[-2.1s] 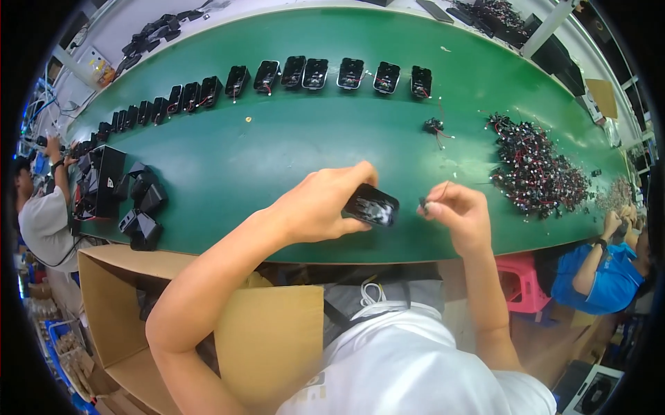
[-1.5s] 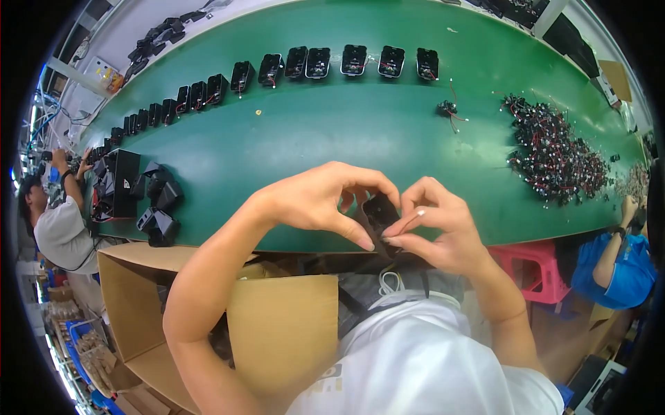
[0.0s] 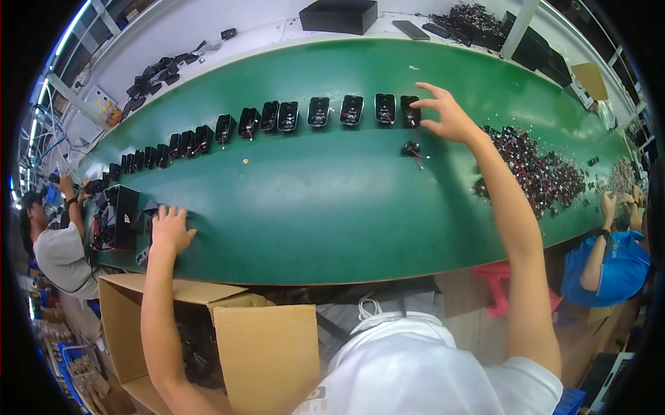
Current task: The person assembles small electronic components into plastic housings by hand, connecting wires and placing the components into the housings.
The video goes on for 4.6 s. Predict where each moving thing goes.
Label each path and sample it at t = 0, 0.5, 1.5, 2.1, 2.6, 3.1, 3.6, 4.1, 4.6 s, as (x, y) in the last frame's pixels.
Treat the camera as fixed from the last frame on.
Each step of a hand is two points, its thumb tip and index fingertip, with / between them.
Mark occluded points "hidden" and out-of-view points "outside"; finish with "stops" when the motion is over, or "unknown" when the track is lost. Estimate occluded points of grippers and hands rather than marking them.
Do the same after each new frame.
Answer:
black plastic housing: hidden (159, 213) (332, 204) (359, 198) (357, 190) (361, 207) (361, 201) (368, 207) (368, 208)
small wired component: hidden (405, 160) (408, 159) (389, 192) (374, 200) (371, 213) (373, 207) (373, 212) (377, 214)
left hand: (190, 236)/(179, 210) (185, 239)/(170, 212) (331, 218)/(330, 178) (363, 221)/(363, 182) (364, 216)/(359, 175) (362, 226)/(367, 190) (359, 224)/(364, 186) (364, 233)/(371, 193) (365, 233)/(368, 195)
right hand: (422, 122)/(417, 110) (407, 167)/(409, 151) (415, 167)/(401, 148) (393, 203)/(381, 183) (385, 206)/(377, 194) (385, 219)/(377, 209) (386, 217)/(383, 208) stops

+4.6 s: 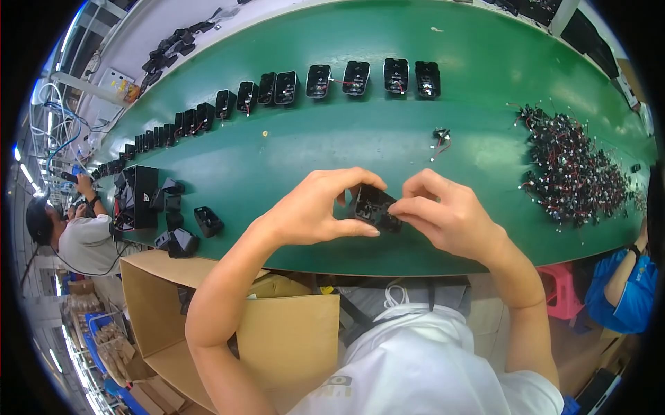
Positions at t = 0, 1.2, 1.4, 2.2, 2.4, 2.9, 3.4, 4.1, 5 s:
black plastic housing: (376, 209) (387, 202) (389, 206) (448, 73) stops
black plastic housing: (208, 221) (208, 221) (208, 221) (224, 217) (230, 219) (367, 184) (387, 177) (407, 192) (432, 189)
small wired component: hidden hidden hidden hidden hidden (456, 137) (472, 155) (468, 166) (446, 199)
left hand: (373, 234)/(381, 188) (379, 157)/(368, 165) (379, 154)/(367, 167) (238, 225)/(221, 184) (241, 230)/(228, 194) (370, 205)/(373, 160) (387, 200)/(395, 147) (406, 216)/(418, 164) (436, 222)/(434, 193)
right hand: (404, 217)/(397, 207) (405, 214)/(377, 198) (409, 205)/(382, 195) (446, 92)/(447, 78) (462, 97)/(461, 77) (451, 145)/(444, 127) (468, 161)/(464, 138) (471, 167)/(470, 166) (454, 205)/(455, 195)

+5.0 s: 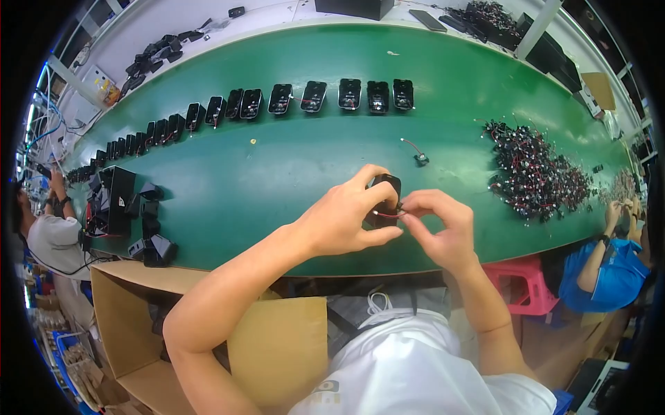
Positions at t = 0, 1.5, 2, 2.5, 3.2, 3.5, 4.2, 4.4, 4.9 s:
black plastic housing: (384, 200) (402, 235) (402, 222) (423, 202) (454, 107) (436, 92) (440, 87) stops
black plastic housing: hidden hidden hidden hidden hidden hidden (222, 203) (302, 162) (371, 160)
small wired component: (400, 212) (401, 254) (385, 250) hidden hidden hidden hidden hidden hidden
left hand: (390, 233)/(388, 206) (374, 238)/(397, 243) (368, 202)/(388, 232) (380, 166)/(397, 201) (177, 203)/(154, 176) (188, 222)/(175, 198) (222, 214)/(224, 185) (311, 184)/(333, 172) (387, 205)/(405, 184)
right hand: (408, 217)/(408, 208) (406, 255)/(410, 245) (392, 250)/(402, 239) (391, 254)/(397, 223) (432, 133)/(439, 119) (422, 109)/(426, 98) (436, 154)/(437, 150) (438, 157)/(439, 153) (436, 167)/(436, 164)

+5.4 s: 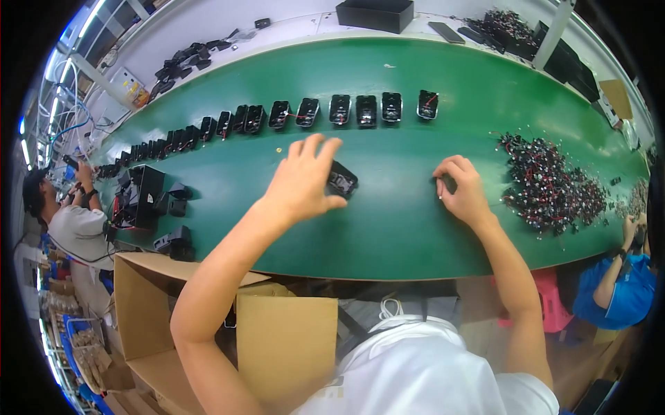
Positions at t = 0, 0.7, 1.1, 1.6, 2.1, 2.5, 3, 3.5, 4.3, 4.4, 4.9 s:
black plastic housing: (341, 181) (371, 184) (371, 187) (379, 185) (382, 173) (394, 178) (398, 193) (396, 189) (450, 91) stops
small wired component: (439, 179) (377, 198) (378, 197) (381, 197) hidden hidden hidden hidden hidden hidden hidden
bunch of black plastic housings: (176, 222) (176, 222) (176, 222) (176, 222) (176, 222) (176, 222) (176, 222) (176, 222) (176, 222) (176, 222) (186, 209)
left hand: (339, 205)/(342, 143) (365, 212)/(371, 156) (364, 215)/(369, 166) (376, 217)/(380, 166) (380, 204)/(375, 138) (394, 210)/(387, 144) (396, 214)/(396, 167) (390, 209)/(401, 162) (202, 245)/(174, 219) (208, 241)/(183, 215) (218, 224)/(211, 198)
right hand: (442, 180)/(441, 175) (390, 203)/(384, 198) (388, 201)/(390, 194) (388, 204)/(388, 195) (398, 198)/(393, 174) (411, 193)/(398, 171) (409, 183)/(387, 185) (409, 189)/(388, 186) (455, 99)/(463, 92) (450, 81)/(454, 69) (174, 193)/(160, 189)

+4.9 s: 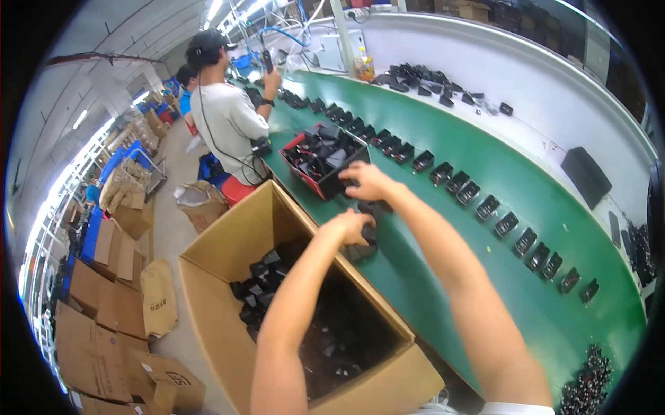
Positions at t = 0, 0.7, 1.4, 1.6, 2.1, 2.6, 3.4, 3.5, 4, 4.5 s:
bunch of black plastic housings: (364, 223) (454, 269) (485, 317) stops
bunch of black plastic housings: hidden hidden hidden hidden (283, 316) (286, 322) (288, 316) (265, 298) (323, 211) (390, 252)
left hand: (366, 250)/(374, 224) (444, 281)/(448, 251) (259, 290)/(239, 282) (276, 306)/(249, 300) (271, 310)/(249, 319) (276, 313)/(256, 322) (282, 292)/(291, 297) (260, 270)/(269, 275) (318, 167)/(325, 170) (386, 207)/(375, 214)
right hand: (349, 193)/(339, 178) (462, 284)/(459, 278) (250, 309)/(262, 289) (286, 292)/(304, 270) (295, 306)/(315, 288) (290, 314)/(310, 292) (284, 294)/(293, 295) (264, 272)/(274, 269) (322, 174)/(331, 174) (390, 220)/(402, 211)

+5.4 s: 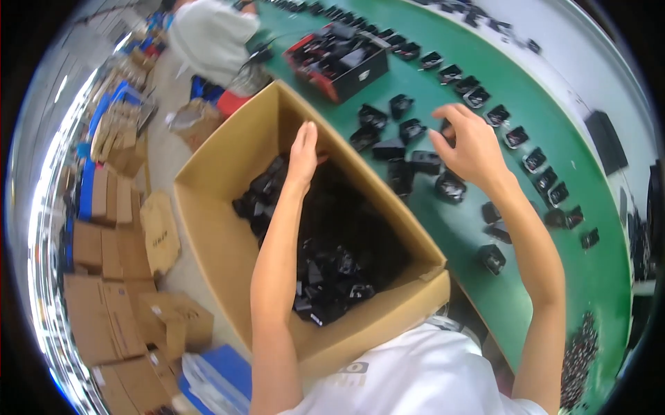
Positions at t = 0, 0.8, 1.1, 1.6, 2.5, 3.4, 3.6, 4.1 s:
bunch of black plastic housings: hidden hidden (300, 202) (316, 203) (268, 168) (395, 118) (395, 128) (393, 139)
left hand: (308, 124)/(313, 121) (263, 205)/(250, 219) (267, 205)/(263, 217) (292, 190)/(313, 202) (248, 157)/(261, 160) (395, 105)/(379, 98) (388, 116)/(364, 101) (268, 158)/(267, 157)
right hand: (436, 136)/(439, 119) (306, 184)/(333, 155) (311, 182)/(334, 171) (325, 172)/(319, 189) (254, 151)/(261, 139) (408, 103)/(402, 83) (406, 129)/(400, 106) (461, 276)/(462, 266)

